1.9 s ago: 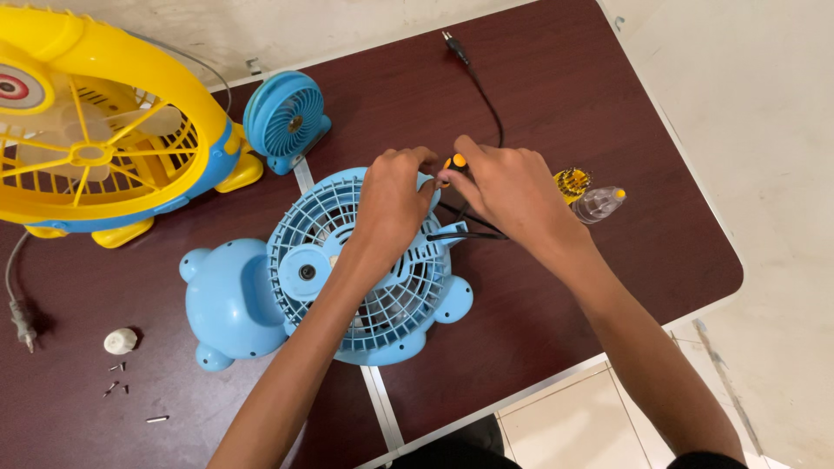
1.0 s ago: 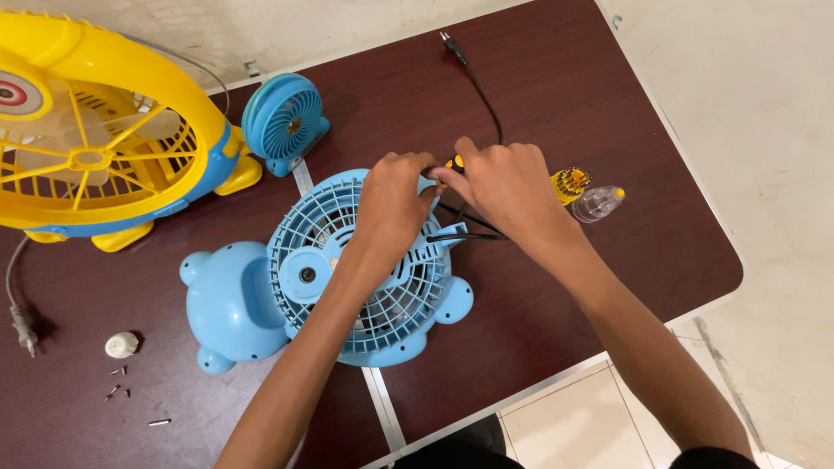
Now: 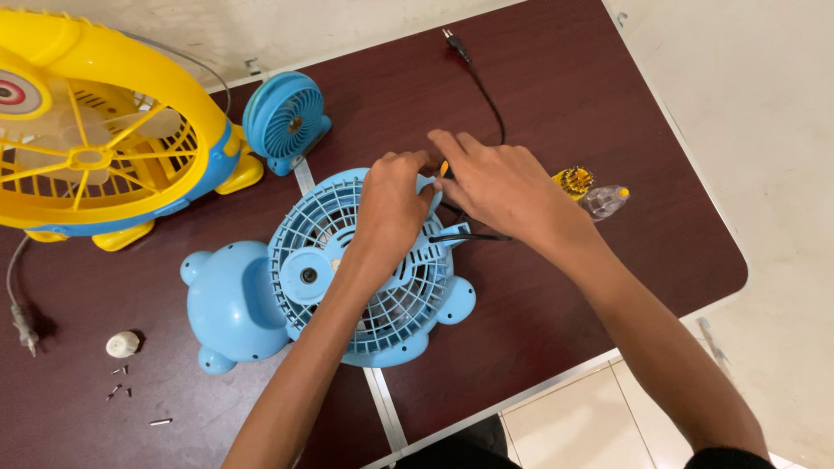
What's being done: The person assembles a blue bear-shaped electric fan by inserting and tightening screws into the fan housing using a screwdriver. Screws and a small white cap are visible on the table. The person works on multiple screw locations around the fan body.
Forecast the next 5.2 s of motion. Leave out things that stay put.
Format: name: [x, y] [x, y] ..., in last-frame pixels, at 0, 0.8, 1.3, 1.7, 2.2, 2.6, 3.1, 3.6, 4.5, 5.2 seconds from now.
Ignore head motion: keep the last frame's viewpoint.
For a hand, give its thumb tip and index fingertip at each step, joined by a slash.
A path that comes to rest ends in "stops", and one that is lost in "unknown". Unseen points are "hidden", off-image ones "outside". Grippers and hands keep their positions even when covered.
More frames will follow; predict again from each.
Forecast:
right hand: [439, 184]/[444, 138] [434, 177]/[468, 171] [443, 178]/[473, 173] [449, 184]/[461, 166] [441, 181]/[464, 173] [441, 189]/[464, 173] [455, 190]/[455, 149] [443, 178]/[477, 170] [444, 174]/[476, 166] [436, 174]/[476, 166]

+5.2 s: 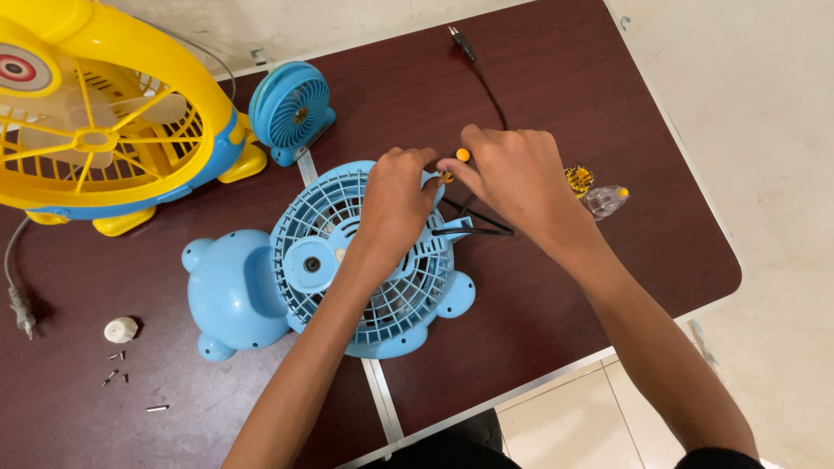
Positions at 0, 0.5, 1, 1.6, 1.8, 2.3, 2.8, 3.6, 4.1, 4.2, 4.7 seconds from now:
black and yellow screwdriver: [455, 164] [454, 164] [405, 130] [168, 320] [159, 327] [165, 321] [165, 315] [414, 193] [496, 219] [495, 217] [487, 221]
blue bear-shaped fan: [340, 263] [340, 264] [346, 279] [346, 279] [346, 279] [346, 279] [346, 279] [346, 279] [326, 252] [324, 247] [321, 246]
small metal screw: [113, 374] [113, 374] [113, 374] hidden hidden hidden [130, 356] [382, 239] hidden hidden hidden
left hand: [437, 183]/[435, 165] [440, 181]/[438, 162] [374, 177]/[369, 142] [160, 332]/[136, 310] [141, 361]/[107, 339] [154, 359]/[154, 355] [163, 343]/[156, 339] [396, 230]/[390, 218] [453, 212]/[453, 194] [450, 206]/[449, 191] [440, 195]/[443, 180]
right hand: [439, 166]/[480, 160] [450, 161]/[467, 153] [429, 144]/[449, 127] [171, 338]/[175, 307] [172, 336]/[188, 315] [179, 333]/[190, 310] [182, 323]/[175, 299] [402, 216]/[415, 215] [487, 237]/[505, 237] [486, 238]/[494, 232] [473, 237]/[481, 224]

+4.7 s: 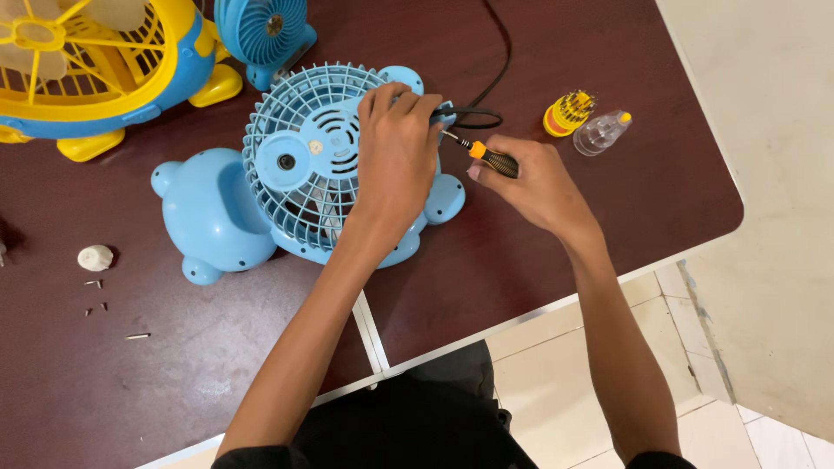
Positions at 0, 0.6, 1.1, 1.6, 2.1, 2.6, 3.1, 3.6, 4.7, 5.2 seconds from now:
black and yellow screwdriver: [483, 155] [473, 167] [472, 166] [480, 162] [501, 135] [507, 174] [482, 178] [463, 175] [476, 158] [465, 156]
small metal screw: hidden hidden hidden hidden [471, 149] [446, 136] [447, 146] hidden [445, 162] [443, 161]
left hand: [437, 125]/[440, 108] [425, 123]/[430, 97] [425, 123]/[428, 96] [425, 125]/[431, 102] [469, 162]/[470, 145] [441, 140]/[441, 136] [444, 152]/[443, 148] [429, 153]/[439, 144] [440, 169]/[435, 163] [437, 167]/[437, 163]
right hand: [469, 170]/[478, 160] [463, 185]/[471, 187] [465, 184]/[465, 183] [480, 180]/[472, 175] [482, 150]/[479, 152] [500, 186]/[509, 178] [482, 197]/[486, 169] [459, 187]/[462, 141] [453, 171]/[484, 156] [447, 171]/[472, 153]

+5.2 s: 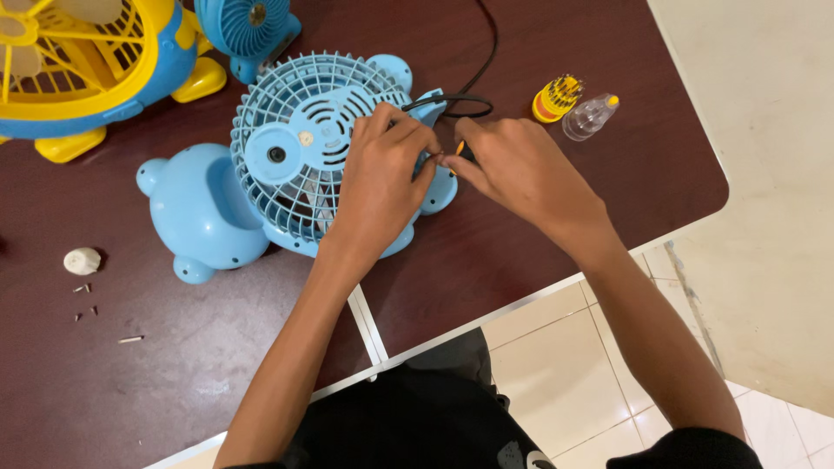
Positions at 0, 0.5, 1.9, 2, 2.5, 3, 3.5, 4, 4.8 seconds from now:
black and yellow screwdriver: [461, 150] [464, 166] [481, 153] [480, 156] [481, 152] [472, 160] [472, 151] [471, 152] [472, 159]
blue bear-shaped fan: [302, 165] [307, 166] [325, 161] [324, 162] [325, 159] [310, 166] [304, 168] stops
left hand: [433, 162]/[433, 158] [438, 170]/[428, 165] [396, 235]/[402, 225] [398, 234]/[402, 225] [405, 235]/[404, 223] [430, 146]/[435, 133] [463, 147]/[475, 125] [466, 159]/[454, 143] [461, 156]/[459, 153]
right hand: [443, 167]/[468, 147] [463, 163]/[465, 142] [460, 159]/[498, 151] [452, 155]/[495, 151] [461, 163]/[482, 143] [458, 163]/[497, 155] [466, 160]/[489, 161] [471, 165]/[484, 144] [468, 174]/[477, 152]

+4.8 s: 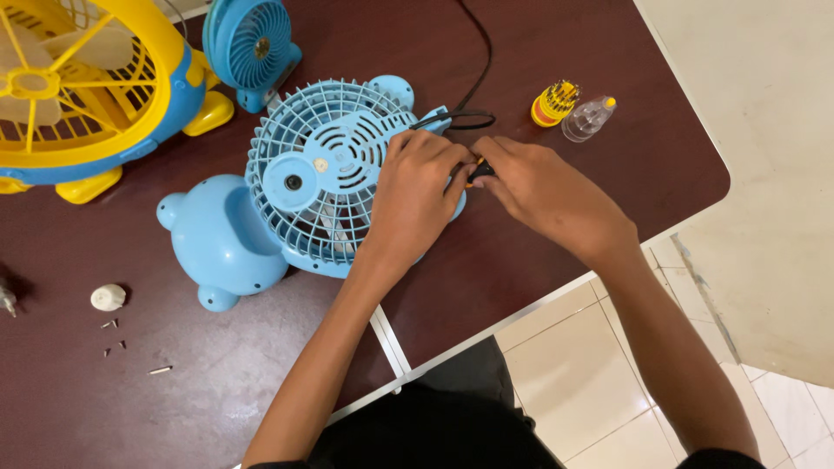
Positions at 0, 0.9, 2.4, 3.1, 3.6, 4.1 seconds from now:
blue bear-shaped fan: [317, 190] [310, 175] [316, 175] stops
left hand: [468, 168]/[466, 166] [462, 153]/[466, 149] [461, 157]/[465, 152] [457, 156]/[464, 145] stops
right hand: [476, 186]/[482, 164] [472, 168]/[491, 156] [475, 162]/[493, 157] [477, 171]/[476, 138] [465, 148]/[498, 148] [478, 169]/[496, 157]

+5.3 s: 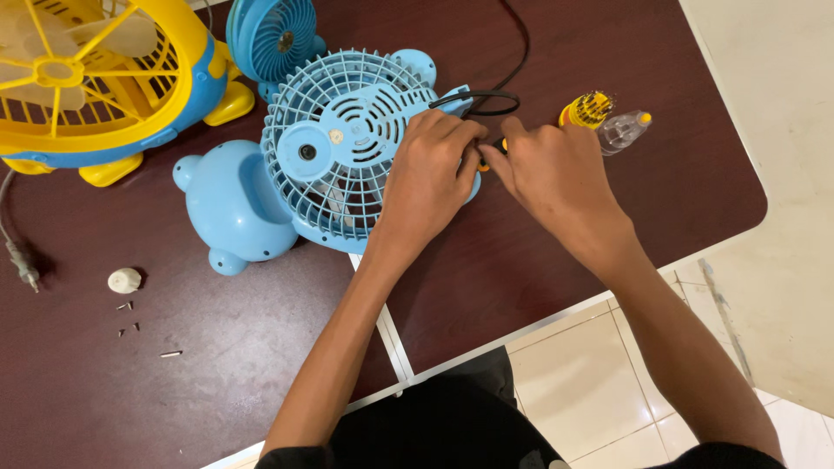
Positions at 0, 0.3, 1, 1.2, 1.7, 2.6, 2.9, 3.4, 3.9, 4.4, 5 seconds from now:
black and yellow screwdriver: [494, 152] [495, 156] [458, 213] [446, 215] [443, 214] [439, 222] [442, 220] [441, 224] [438, 220] [437, 219] [430, 220]
blue bear-shaped fan: [332, 162] [332, 161] [340, 164] [341, 159] [345, 157] [349, 158] [348, 156] [349, 157] [346, 159] stops
left hand: [474, 148]/[481, 135] [472, 147]/[480, 134] [416, 223]/[431, 183] [407, 246]/[433, 184] [408, 249]/[434, 185] [415, 246]/[425, 176] [416, 249]/[424, 175] [417, 245]/[422, 174] [412, 246]/[420, 177] [422, 251]/[420, 179] [440, 228]/[429, 209]
right hand: [482, 152]/[519, 153] [484, 154]/[520, 154] [458, 223]/[464, 201] [450, 227]/[453, 204] [444, 226]/[448, 203] [443, 237]/[461, 210] [445, 238]/[469, 204] [441, 241]/[462, 208] [435, 225]/[457, 193] [431, 236]/[456, 207] [443, 235]/[434, 202]

